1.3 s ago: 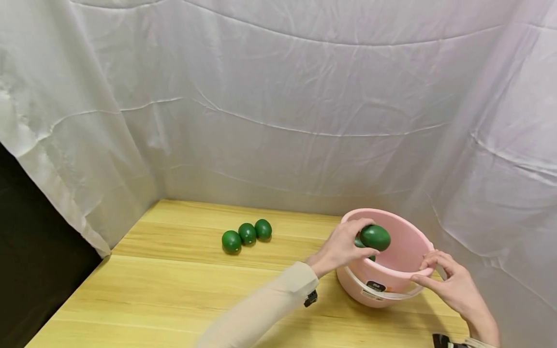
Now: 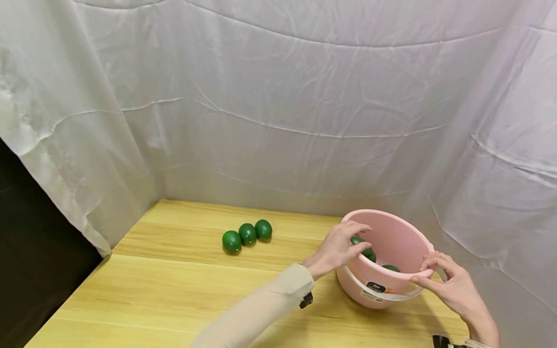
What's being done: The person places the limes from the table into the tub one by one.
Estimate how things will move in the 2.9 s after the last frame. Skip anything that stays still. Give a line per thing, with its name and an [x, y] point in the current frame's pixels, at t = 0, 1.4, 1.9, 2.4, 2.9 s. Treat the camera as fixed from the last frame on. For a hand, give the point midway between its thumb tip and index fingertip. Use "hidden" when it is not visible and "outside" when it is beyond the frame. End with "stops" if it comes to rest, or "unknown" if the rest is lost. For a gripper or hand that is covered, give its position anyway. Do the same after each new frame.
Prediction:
left hand: [373, 238] [307, 237] [287, 241] [263, 241] [246, 235]

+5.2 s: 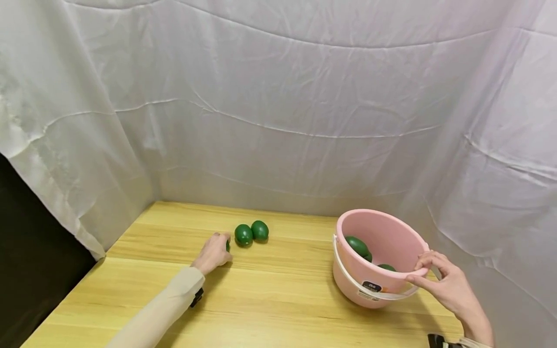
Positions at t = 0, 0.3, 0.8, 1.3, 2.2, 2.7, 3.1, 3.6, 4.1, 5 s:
green lime: [223, 245] [226, 241] [243, 233] [260, 230] [304, 223] [323, 226] [337, 226] [348, 230] [354, 233] hidden
left hand: [232, 251] [234, 244] [251, 237] [269, 234] [317, 226] [334, 228] [344, 226] [354, 229] [359, 235] [355, 234]

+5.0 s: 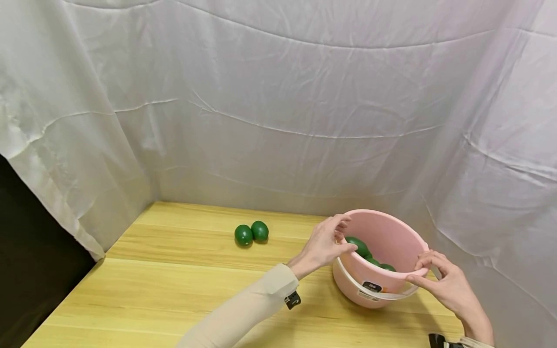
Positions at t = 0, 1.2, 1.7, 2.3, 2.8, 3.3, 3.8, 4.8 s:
left hand: [355, 234] [305, 231] [283, 232] [261, 232] [250, 234] [250, 234] [251, 233] [246, 238]

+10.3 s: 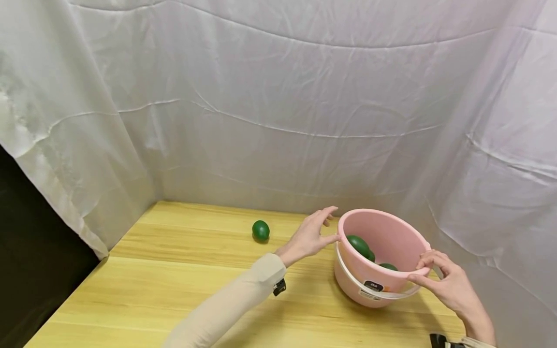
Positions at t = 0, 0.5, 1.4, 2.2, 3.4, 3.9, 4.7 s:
green lime: [261, 230] [261, 230] [261, 230] [263, 230] [262, 233] [273, 226] [308, 215]
left hand: [342, 222] [321, 224] [279, 229] [268, 229] [272, 234] [282, 228] [317, 216]

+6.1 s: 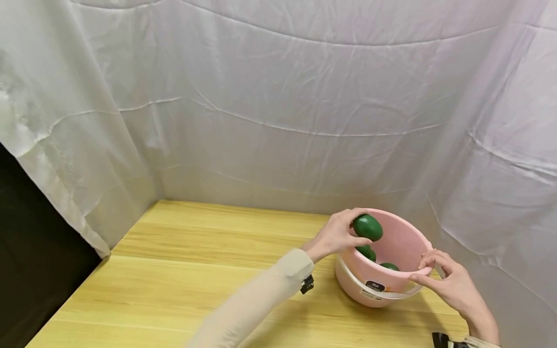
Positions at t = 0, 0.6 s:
green lime: [368, 228] [377, 236]

